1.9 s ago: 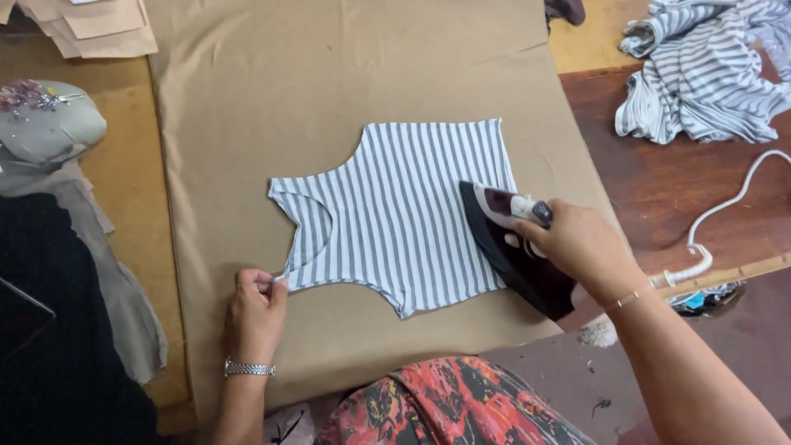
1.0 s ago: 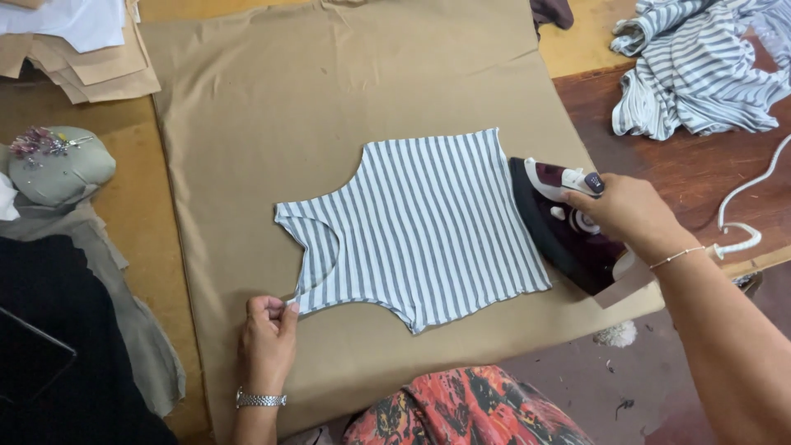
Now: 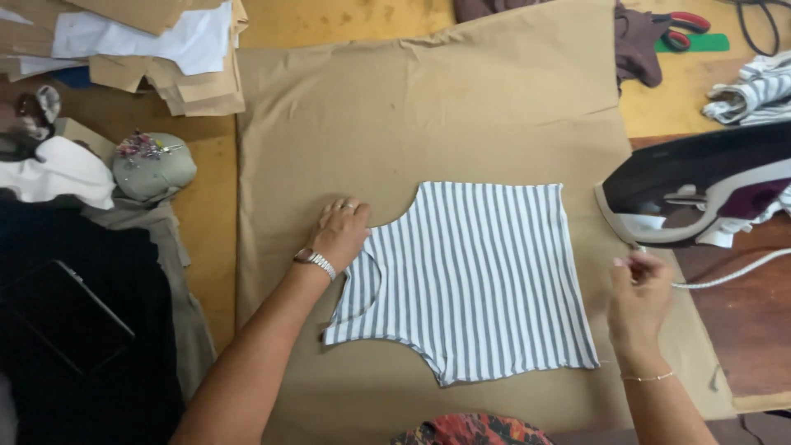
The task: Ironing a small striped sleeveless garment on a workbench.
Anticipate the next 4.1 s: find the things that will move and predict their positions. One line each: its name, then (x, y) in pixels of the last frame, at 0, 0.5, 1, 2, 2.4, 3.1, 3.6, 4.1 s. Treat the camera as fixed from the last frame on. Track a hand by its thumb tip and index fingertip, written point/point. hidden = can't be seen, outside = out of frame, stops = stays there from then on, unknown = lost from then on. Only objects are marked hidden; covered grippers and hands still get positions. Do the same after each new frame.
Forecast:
small striped sleeveless top: (463, 282) (460, 277) (436, 219) (435, 251) (434, 254) (433, 245) (354, 249) (339, 270)
left hand: (368, 230)/(364, 220) (367, 228)/(362, 221) (308, 244)/(308, 252) (309, 260)/(315, 251) (315, 262)/(319, 256) (476, 333)/(460, 261) (478, 351)/(442, 287) (385, 333)/(351, 295)
right hand: (619, 254)/(635, 251) (540, 170)/(553, 168) (611, 269)/(608, 265) (533, 199)/(542, 187) (535, 230)/(555, 206) (530, 263)/(552, 263) (366, 287)/(357, 246) (361, 276)/(362, 240)

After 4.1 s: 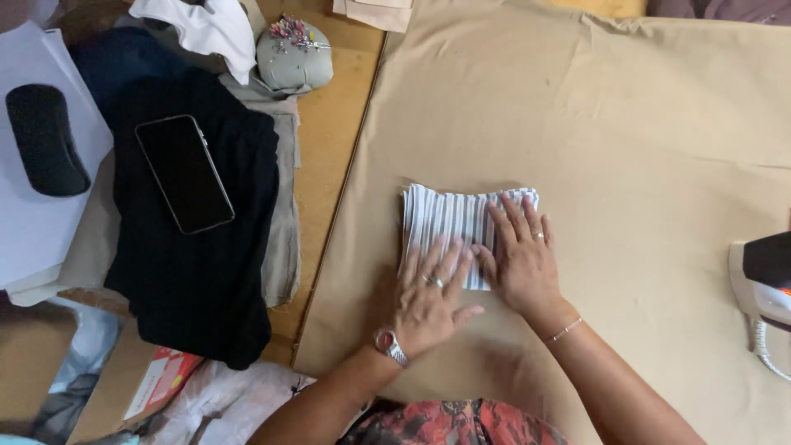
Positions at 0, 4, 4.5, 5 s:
small striped sleeveless top: hidden outside (517, 333) (475, 281)
left hand: (481, 309)/(462, 260) outside (367, 285)/(375, 259) (474, 417)/(473, 392)

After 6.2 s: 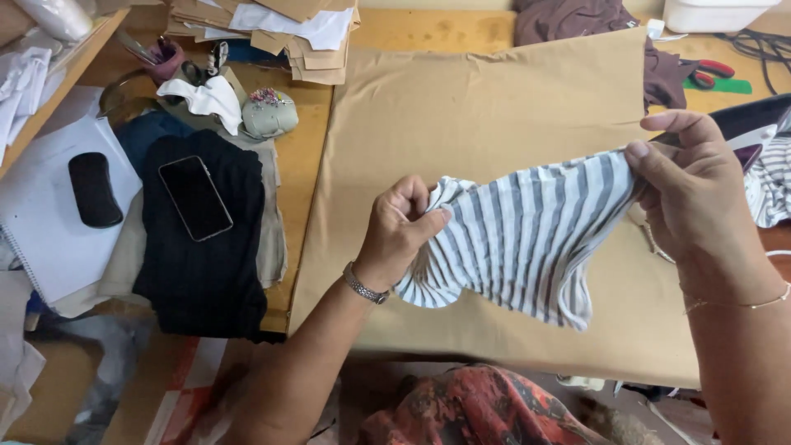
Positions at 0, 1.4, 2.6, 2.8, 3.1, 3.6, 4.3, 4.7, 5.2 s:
purple and white steam iron: (748, 133) (748, 133) (748, 133) (748, 133) (748, 133) (748, 133) (594, 235) (563, 264) (430, 210)
small striped sleeveless top: (519, 237) (486, 249) (482, 208) (482, 208) (486, 212) (485, 214) (485, 214) (482, 216) (470, 202)
left hand: (446, 211)/(420, 207) (418, 200)/(422, 203) (546, 270)/(537, 270) (556, 258)/(551, 256) (563, 272)/(562, 251) (565, 285)/(576, 255) (387, 254)/(383, 249) (380, 230)/(378, 223) (362, 233)/(362, 224)
right hand: (635, 144)/(648, 127) (563, 232)/(563, 244) (567, 266)/(579, 260) (561, 266)/(572, 264) (572, 250)/(579, 241) (657, 228)/(698, 224) (603, 236)/(630, 240) (573, 268)/(599, 273) (448, 226)/(485, 229)

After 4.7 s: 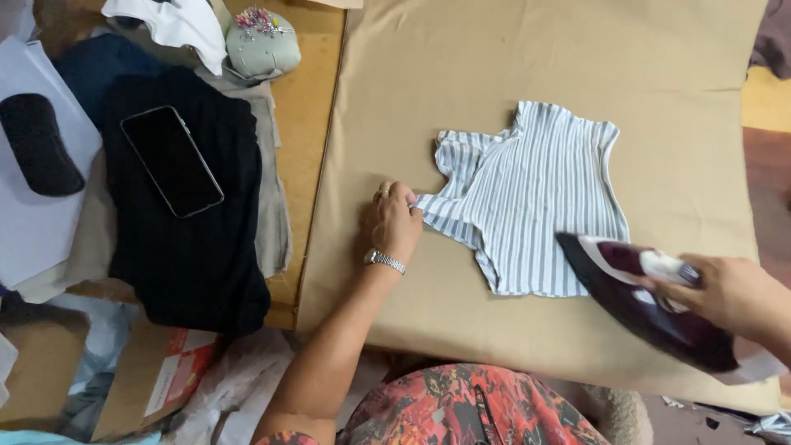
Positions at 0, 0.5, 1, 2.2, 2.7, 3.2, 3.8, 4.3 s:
purple and white steam iron: (658, 303) (525, 247) (468, 221) (564, 296) (572, 255) (560, 173) (508, 177) (472, 157)
small striped sleeveless top: (531, 200) (524, 186) (527, 184) (527, 184) (527, 184) (509, 186) (506, 183) (482, 170)
left hand: (409, 210)/(408, 203) (388, 213)/(389, 203) (373, 207)/(377, 191) (399, 219)/(392, 216) (444, 132)/(458, 130) (424, 125)/(424, 115) (417, 123)/(417, 114) (422, 222)/(409, 213)
right hand: (646, 286)/(674, 292) (506, 229)/(551, 235) (441, 214)/(470, 202) (550, 297)/(560, 272) (561, 229)/(601, 244) (550, 126)/(589, 150) (488, 146)/(521, 152) (447, 131)/(477, 128)

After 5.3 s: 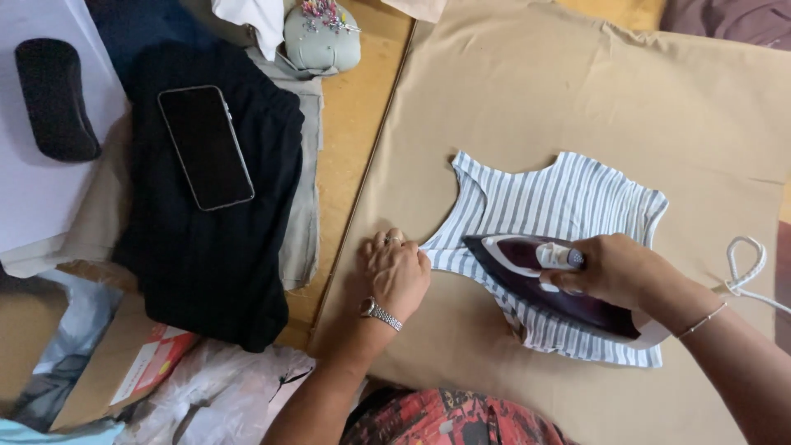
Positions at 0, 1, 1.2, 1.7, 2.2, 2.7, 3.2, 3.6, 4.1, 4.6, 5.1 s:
purple and white steam iron: (559, 282) (569, 290) (562, 303) (573, 293) (562, 268) (545, 229) (566, 287) (515, 267) (637, 347) (608, 287) (612, 342)
small striped sleeveless top: (550, 241) (550, 241) (550, 241) (572, 235) (556, 246) stops
left hand: (419, 251)/(413, 260) (435, 252)/(419, 246) (482, 216)/(465, 226) (484, 204)/(489, 206) (457, 167)/(476, 150) (471, 195)/(471, 185) (452, 239)/(446, 239) (434, 234)/(436, 217) (530, 350)/(533, 342) (562, 357)/(555, 358) (529, 332)/(528, 329)
right hand: (548, 279)/(557, 263) (557, 283)/(574, 266) (555, 304)/(562, 276) (563, 283)/(599, 289) (550, 247)/(594, 267) (536, 199)/(568, 208) (558, 285)/(580, 270) (497, 268)/(521, 259) (622, 332)/(665, 351) (604, 284)/(626, 281) (607, 362)/(633, 349)

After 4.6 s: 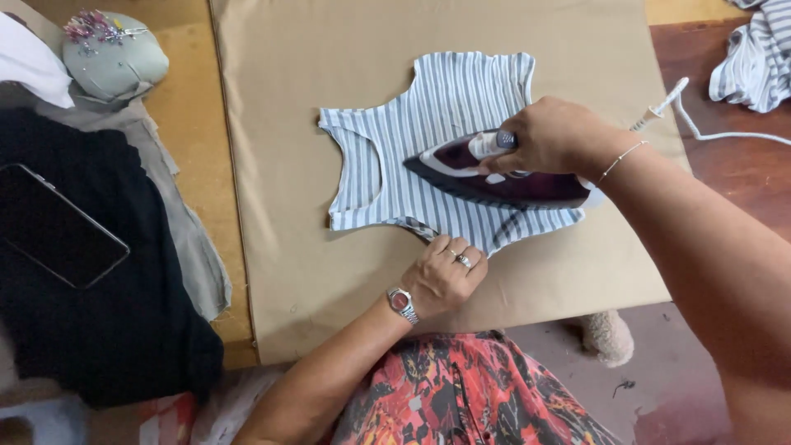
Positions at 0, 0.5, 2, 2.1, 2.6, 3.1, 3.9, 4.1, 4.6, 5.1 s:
purple and white steam iron: (497, 171) (518, 221) (646, 282) (648, 300) (644, 298) (636, 327) (538, 226) (540, 222) (528, 146) (558, 91)
small striped sleeveless top: (447, 146) (447, 146) (447, 146) (447, 146) (447, 146) (447, 146) (447, 146) (465, 150) (452, 158) (452, 166)
left hand: (479, 256)/(478, 259) (429, 250)/(430, 248) (516, 159)/(527, 137) (534, 152)/(540, 132) (480, 75)/(497, 71) (353, 34)/(365, 30) (512, 59)/(503, 59) (516, 67)/(510, 63) (533, 43)/(536, 40) (464, 71)/(457, 56)
right hand: (488, 171)/(513, 157) (519, 241)/(540, 217) (665, 298)/(664, 301) (672, 280)/(669, 311) (670, 272)/(659, 325) (676, 323)/(645, 339) (532, 241)/(560, 239) (534, 230)/(559, 212) (530, 119)/(548, 111) (552, 52)/(575, 54)

